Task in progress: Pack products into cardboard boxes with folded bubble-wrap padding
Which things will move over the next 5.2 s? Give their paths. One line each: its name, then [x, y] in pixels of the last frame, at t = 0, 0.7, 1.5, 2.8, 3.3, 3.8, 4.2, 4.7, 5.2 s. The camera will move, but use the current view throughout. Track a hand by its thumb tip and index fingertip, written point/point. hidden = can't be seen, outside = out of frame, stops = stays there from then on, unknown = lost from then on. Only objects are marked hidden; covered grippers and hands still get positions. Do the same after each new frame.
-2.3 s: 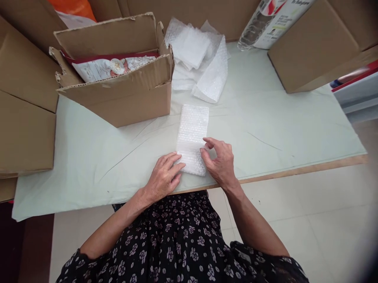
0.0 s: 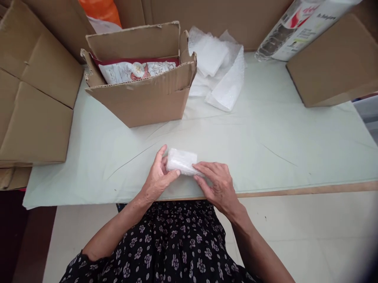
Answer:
cardboard box with snack bags: [142, 80] [142, 80] [142, 80] [159, 150] [291, 140] outside outside stops
cardboard box with white carton: [34, 124] [34, 124] [34, 124] [34, 124] [34, 124] [34, 124] [34, 124] [24, 123] [85, 127]
bubble-wrap sheet: [182, 162] [203, 122] [138, 86] [163, 145] hidden hidden hidden hidden hidden
left hand: [178, 169]/[167, 147] [137, 127]/[120, 93] [111, 111]/[82, 81] [132, 162]/[126, 163] [177, 164]/[172, 150] [177, 169]/[179, 158] [171, 167]/[178, 157] outside [55, 165]/[37, 141]
right hand: [197, 173]/[192, 167] [213, 133]/[211, 125] [155, 62]/[148, 62] [195, 188]/[227, 133] unknown

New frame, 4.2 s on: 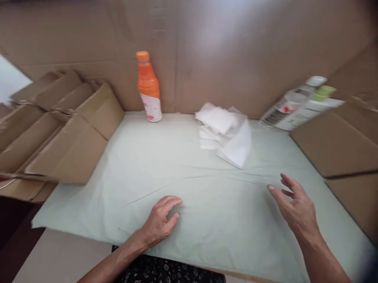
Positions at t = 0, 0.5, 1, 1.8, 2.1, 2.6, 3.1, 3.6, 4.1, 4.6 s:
cardboard box with white carton: [62, 149] [59, 145] [91, 166] [124, 169] [128, 172] [151, 137] [156, 133] stops
bubble-wrap sheet: [237, 147] [237, 147] [237, 147] [237, 147] [237, 147] [237, 147] [225, 146] [205, 195] [210, 194] [188, 198]
left hand: [175, 213]/[184, 203] [58, 151]/[38, 130] [88, 193]/[92, 178] [112, 197]/[93, 181] [107, 197]/[99, 184] [141, 157]/[130, 145] [150, 184]/[145, 169] [174, 206]/[180, 206] [180, 197]/[189, 192] [168, 217]/[172, 218]
right hand: [266, 183]/[274, 173] [216, 157]/[220, 154] [222, 159]/[225, 152] [131, 199]/[139, 169] [175, 177]/[173, 157] [179, 161]/[180, 145] [236, 145]/[229, 145] [214, 214]/[207, 206] [226, 213]/[221, 202] [212, 198]/[208, 189]

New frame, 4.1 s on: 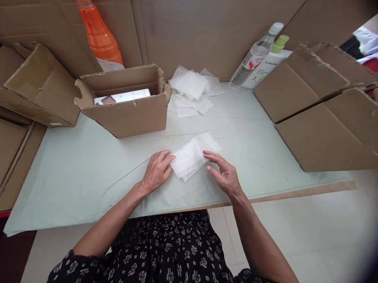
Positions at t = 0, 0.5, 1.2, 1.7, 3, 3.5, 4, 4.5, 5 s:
bubble-wrap sheet: [194, 156] [174, 163] [173, 163] [175, 160] [178, 167] [176, 167] [174, 149] [163, 83] [158, 87]
left hand: [168, 165]/[175, 158] [158, 182]/[162, 182] [164, 190]/[168, 183] [159, 175]/[166, 178] [168, 165]/[172, 154] [168, 169]/[169, 148] [149, 157]/[153, 150] [144, 151]/[148, 147] [145, 151]/[150, 147]
right hand: [208, 166]/[203, 158] [195, 157]/[191, 150] [175, 153]/[167, 147] [175, 154]/[166, 150] [185, 171]/[179, 163] [182, 172]/[181, 166] [182, 145]/[181, 143] [162, 78]/[164, 74] [160, 93]/[161, 93]

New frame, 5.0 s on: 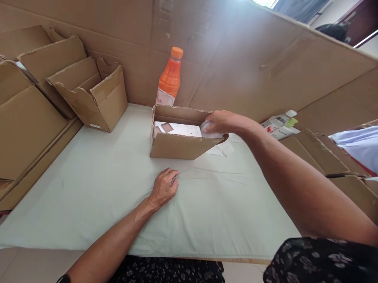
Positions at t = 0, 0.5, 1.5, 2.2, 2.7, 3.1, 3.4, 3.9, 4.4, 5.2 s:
cardboard box with white carton: [184, 135] [184, 135] [186, 186] [269, 170] [308, 162] [297, 159] [288, 156] stops
cardboard box with red packets: [93, 94] [93, 94] [93, 94] [93, 94] [93, 94] [93, 94] [93, 94] [107, 90] [129, 134] [171, 145]
bubble-wrap sheet: [207, 128] [205, 130] [211, 193] hidden hidden hidden hidden hidden hidden hidden
left hand: [174, 179]/[180, 176] [174, 179]/[179, 177] [147, 198]/[137, 189] [195, 201]/[183, 185] [193, 198]/[182, 190] [194, 199]/[185, 193] [186, 197]/[183, 192] [103, 103]/[100, 87] [106, 158]/[111, 153] [150, 169]/[140, 164]
right hand: [208, 134]/[207, 133] [207, 135]/[203, 134] [214, 219]/[219, 188] unknown

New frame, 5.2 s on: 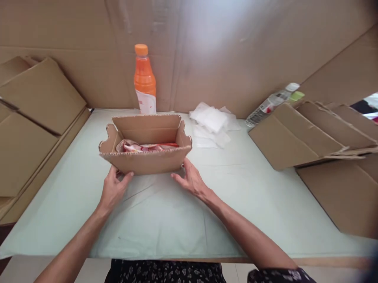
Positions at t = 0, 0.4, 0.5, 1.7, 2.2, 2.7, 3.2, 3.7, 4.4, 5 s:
cardboard box with red packets: [146, 145] [152, 125] stops
bubble-wrap sheet: hidden hidden hidden [194, 204] [174, 194] [173, 196] [167, 203] [164, 211] [164, 227] [184, 120]
left hand: [132, 172]/[125, 167] [138, 151]/[130, 144] [136, 154]/[125, 145] [177, 196]/[178, 196] [153, 211]/[157, 196] [163, 215]/[163, 197] [160, 226]/[165, 210] [158, 228]/[162, 211] [159, 225]/[151, 199] [154, 187]/[157, 174]
right hand: [171, 174]/[173, 158] [196, 142]/[197, 134] [213, 134]/[215, 128] [189, 228]/[185, 226] [204, 224]/[192, 217] [195, 224]/[191, 217] [182, 222]/[177, 216] [177, 224]/[171, 217] [170, 231]/[167, 213] [192, 131]/[191, 132]

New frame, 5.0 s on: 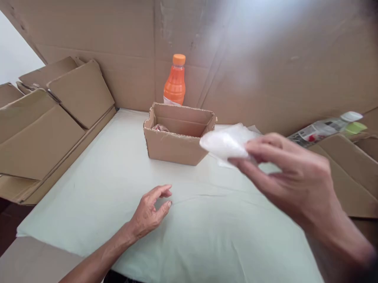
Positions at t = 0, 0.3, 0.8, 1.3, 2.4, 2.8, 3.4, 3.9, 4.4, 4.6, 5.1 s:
cardboard box with red packets: [178, 136] [178, 136] [178, 136] [184, 137] [377, 256] outside outside stops
cardboard box with purple-white packs: [34, 138] [34, 138] [34, 138] [34, 138] [34, 138] [34, 138] [34, 138] [34, 138] [1, 134] [73, 159] [159, 183]
bubble-wrap sheet: [226, 145] [185, 123] [186, 130] [192, 133] hidden hidden hidden hidden hidden hidden hidden
left hand: [168, 203]/[172, 189] [171, 203]/[178, 197] [165, 197]/[171, 190] [162, 144]/[158, 137] [177, 227]/[170, 210] [178, 233]/[171, 216] [190, 238]/[181, 223] [127, 194]/[132, 183] outside/[10, 121] [55, 169]/[69, 159] [101, 228]/[84, 211]
right hand: [230, 156]/[227, 156] [194, 128]/[198, 130] [221, 115]/[219, 118] [207, 153]/[208, 150] unknown

